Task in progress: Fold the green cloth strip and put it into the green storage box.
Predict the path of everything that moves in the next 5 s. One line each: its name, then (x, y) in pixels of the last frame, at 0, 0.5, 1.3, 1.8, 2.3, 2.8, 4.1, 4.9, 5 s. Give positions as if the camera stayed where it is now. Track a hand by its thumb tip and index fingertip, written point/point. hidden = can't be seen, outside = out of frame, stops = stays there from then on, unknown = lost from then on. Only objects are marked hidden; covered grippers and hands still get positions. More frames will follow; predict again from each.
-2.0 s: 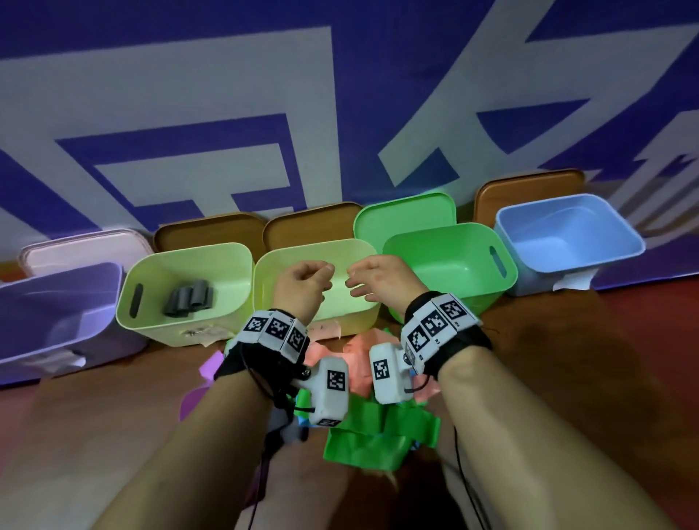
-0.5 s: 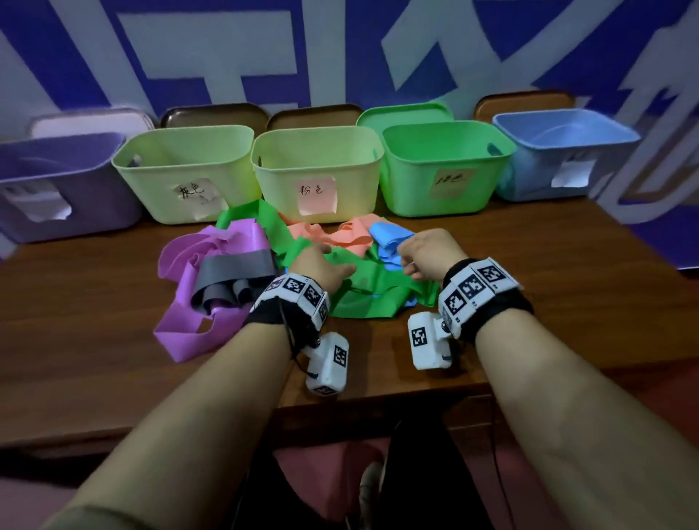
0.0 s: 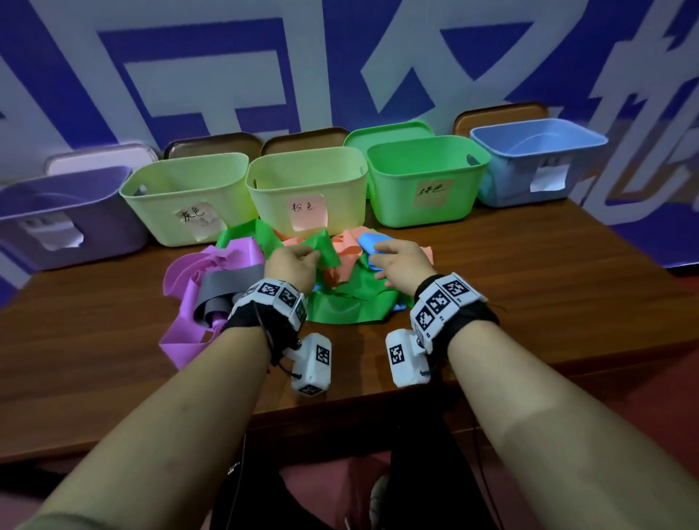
green cloth strip: (324, 251) (300, 248) (281, 344) (281, 308) (300, 259) (267, 288) (276, 295) (247, 286) (239, 300)
left hand: (316, 248)/(314, 248) (287, 219)/(287, 222) (271, 292)/(267, 281) (258, 265)/(261, 253) (264, 232)/(268, 222) (281, 207)/(274, 211) (268, 221)/(260, 218) (241, 155)/(242, 162) (233, 144)/(235, 151)
right hand: (371, 256)/(369, 250) (324, 234)/(323, 235) (335, 287)/(331, 295) (329, 299)/(320, 289) (320, 238)/(335, 217) (274, 269)/(272, 268) (287, 225)/(282, 221) (267, 154)/(257, 167) (262, 142)/(252, 163)

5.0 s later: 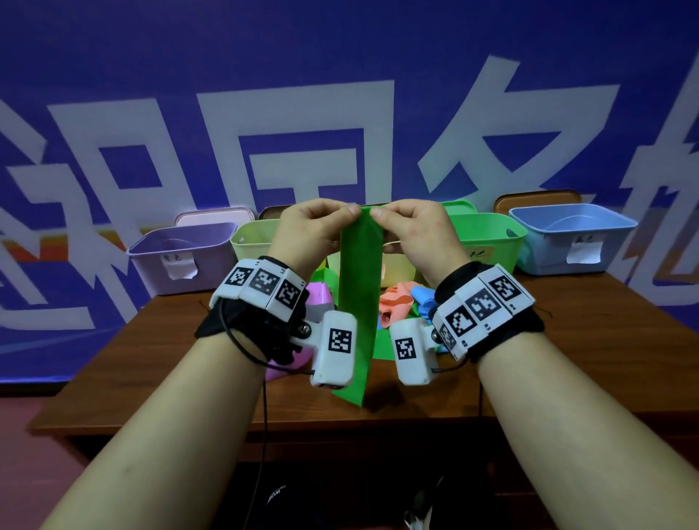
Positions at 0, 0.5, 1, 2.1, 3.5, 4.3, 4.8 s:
green cloth strip: (359, 297) (368, 306) (379, 322) (369, 330) (371, 337) (370, 331) (373, 330)
left hand: (357, 211)/(359, 215) (363, 218)/(365, 221) (370, 243)/(371, 242) (363, 280)/(363, 279) (370, 290)/(374, 289) (363, 291)/(365, 281) (365, 294)/(373, 288)
right hand: (372, 210)/(366, 222) (375, 213)/(372, 218) (380, 242)/(379, 237) (375, 283)/(374, 281) (377, 289)/(376, 287) (372, 282)/(367, 283) (374, 287)/(372, 281)

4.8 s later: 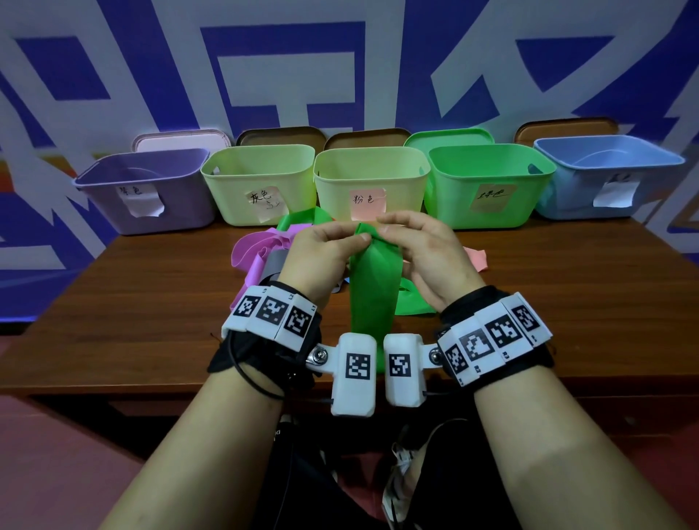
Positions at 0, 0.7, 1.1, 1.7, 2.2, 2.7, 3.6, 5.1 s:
green cloth strip: (375, 286) (371, 278) (373, 267) (376, 270) (370, 265) (365, 261) (371, 265) (371, 243)
left hand: (366, 242)/(377, 234) (361, 222)/(365, 222) (365, 217)/(370, 205) (368, 222)/(372, 217) (362, 219)/(366, 228) (361, 227)/(366, 236) (363, 250)/(365, 245) (362, 238)/(364, 237)
right hand: (378, 233)/(377, 225) (370, 217)/(369, 219) (374, 200)/(368, 197) (372, 215)/(371, 210) (372, 228)/(366, 216) (374, 235)/(368, 212) (375, 238)/(369, 233) (370, 242)/(369, 233)

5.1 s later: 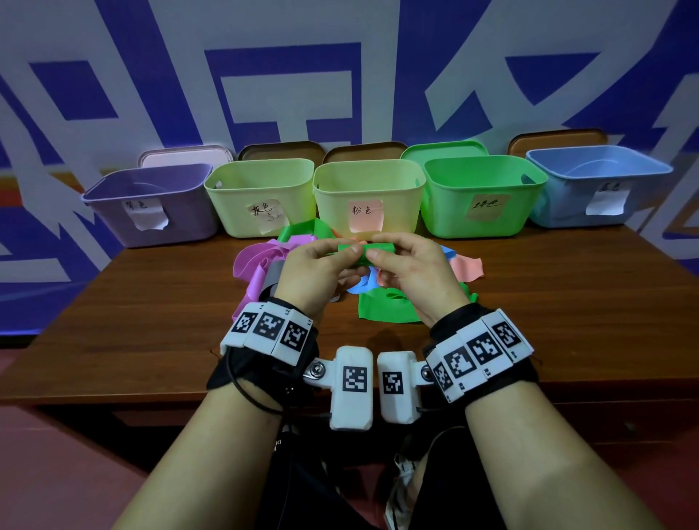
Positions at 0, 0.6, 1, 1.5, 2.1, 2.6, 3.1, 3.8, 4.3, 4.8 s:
green cloth strip: (367, 252) (383, 208) (414, 162) (368, 171) (359, 155) (414, 98) (448, 160) (437, 194) (429, 205) (431, 206)
left hand: (358, 247)/(360, 247) (375, 221)/(375, 201) (391, 178)/(394, 166) (355, 189)/(357, 183) (355, 167)/(355, 163) (412, 112)/(410, 109) (425, 132)/(429, 131) (417, 140)/(421, 139) (412, 145)/(415, 146) (412, 144)/(417, 144)
right hand: (367, 252)/(365, 243) (387, 217)/(386, 209) (401, 177)/(400, 158) (362, 184)/(361, 170) (361, 162)/(370, 152) (416, 109)/(419, 97) (449, 158)/(444, 160) (437, 182)/(439, 195) (433, 193)/(433, 203) (434, 194)/(435, 204)

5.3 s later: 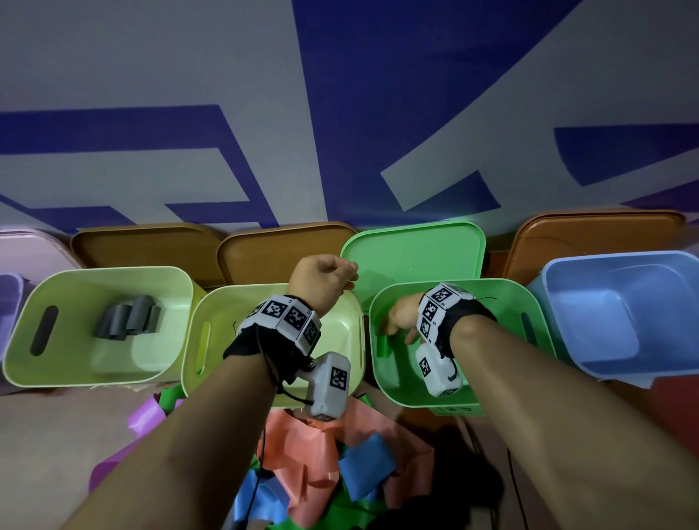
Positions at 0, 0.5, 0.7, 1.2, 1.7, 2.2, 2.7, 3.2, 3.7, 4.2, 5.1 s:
green cloth strip: (347, 515) (347, 515) (347, 515) (347, 515) (347, 515) (347, 515) (347, 515) outside outside outside outside
left hand: (353, 263)/(358, 275) (349, 266)/(354, 278) (341, 271)/(348, 283) (242, 318)/(245, 333) (158, 407)/(157, 419) (194, 455)/(195, 474) outside/(267, 515) outside outside outside outside
right hand: (390, 328)/(397, 322) (389, 327)/(390, 319) (393, 317)/(390, 315) (289, 322)/(281, 326) (192, 404)/(176, 424) (248, 457)/(238, 476) outside outside outside outside outside

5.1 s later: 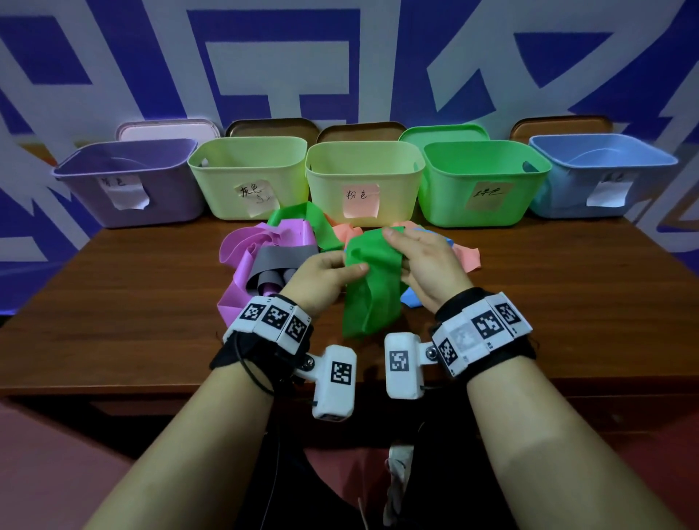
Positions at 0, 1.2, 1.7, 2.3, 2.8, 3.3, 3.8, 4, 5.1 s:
green cloth strip: (372, 282) (385, 270) (353, 275) (353, 285) (364, 247) (356, 266) (365, 273) (364, 268) (365, 294)
left hand: (365, 269)/(372, 269) (361, 240)/(360, 259) (354, 237)/(333, 224) (351, 227)/(339, 221) (346, 177)/(353, 181) (351, 117)/(364, 125) (358, 136)/(368, 142) (360, 150)/(370, 150) (365, 220)/(369, 210)
right hand: (381, 232)/(371, 243) (399, 230)/(387, 219) (385, 226)/(386, 219) (372, 224)/(369, 221) (373, 175)/(373, 174) (375, 118)/(370, 127) (378, 127)/(373, 142) (383, 138)/(379, 148) (373, 216)/(370, 217)

